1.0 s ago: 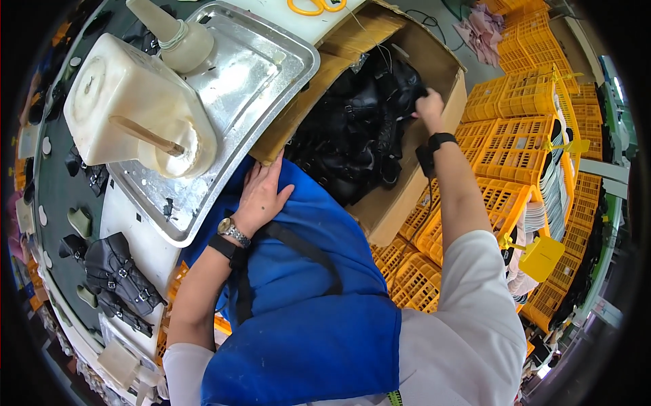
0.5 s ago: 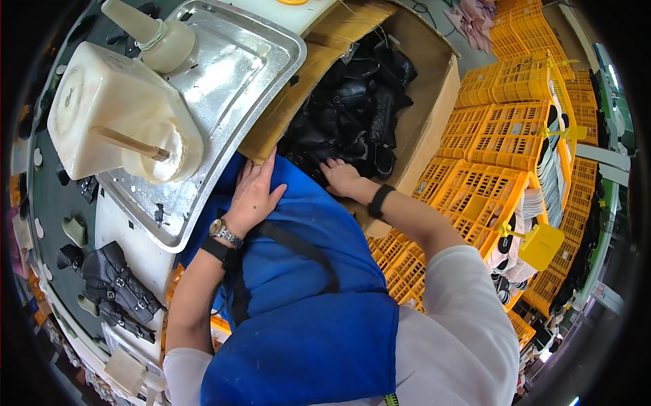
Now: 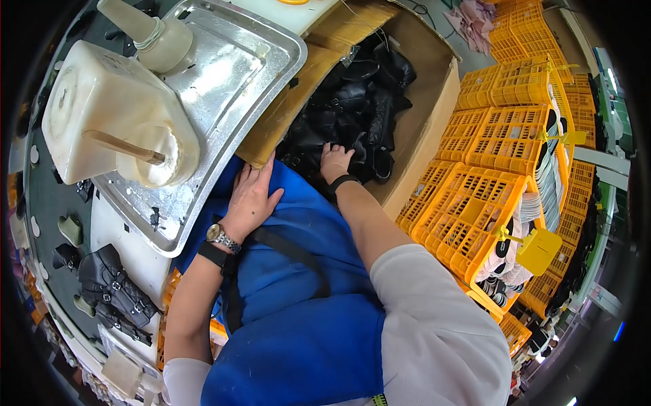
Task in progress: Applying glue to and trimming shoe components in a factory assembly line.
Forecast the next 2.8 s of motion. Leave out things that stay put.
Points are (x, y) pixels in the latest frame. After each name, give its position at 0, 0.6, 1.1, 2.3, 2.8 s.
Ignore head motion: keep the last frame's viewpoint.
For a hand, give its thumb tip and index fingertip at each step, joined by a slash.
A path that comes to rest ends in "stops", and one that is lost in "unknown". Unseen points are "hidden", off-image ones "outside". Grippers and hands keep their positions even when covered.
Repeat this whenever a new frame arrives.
bunch of black buckled boot uppers: (332, 145) (340, 150) (372, 109) (357, 127) (353, 122)
left hand: (280, 191)/(272, 149) (280, 191)/(272, 148) (280, 190)/(271, 147) (282, 189)/(280, 166) (276, 203)/(276, 179)
right hand: (327, 159)/(329, 143) (341, 162)/(343, 137) (383, 104)/(381, 78) (371, 131)/(376, 121) (366, 103)/(366, 80)

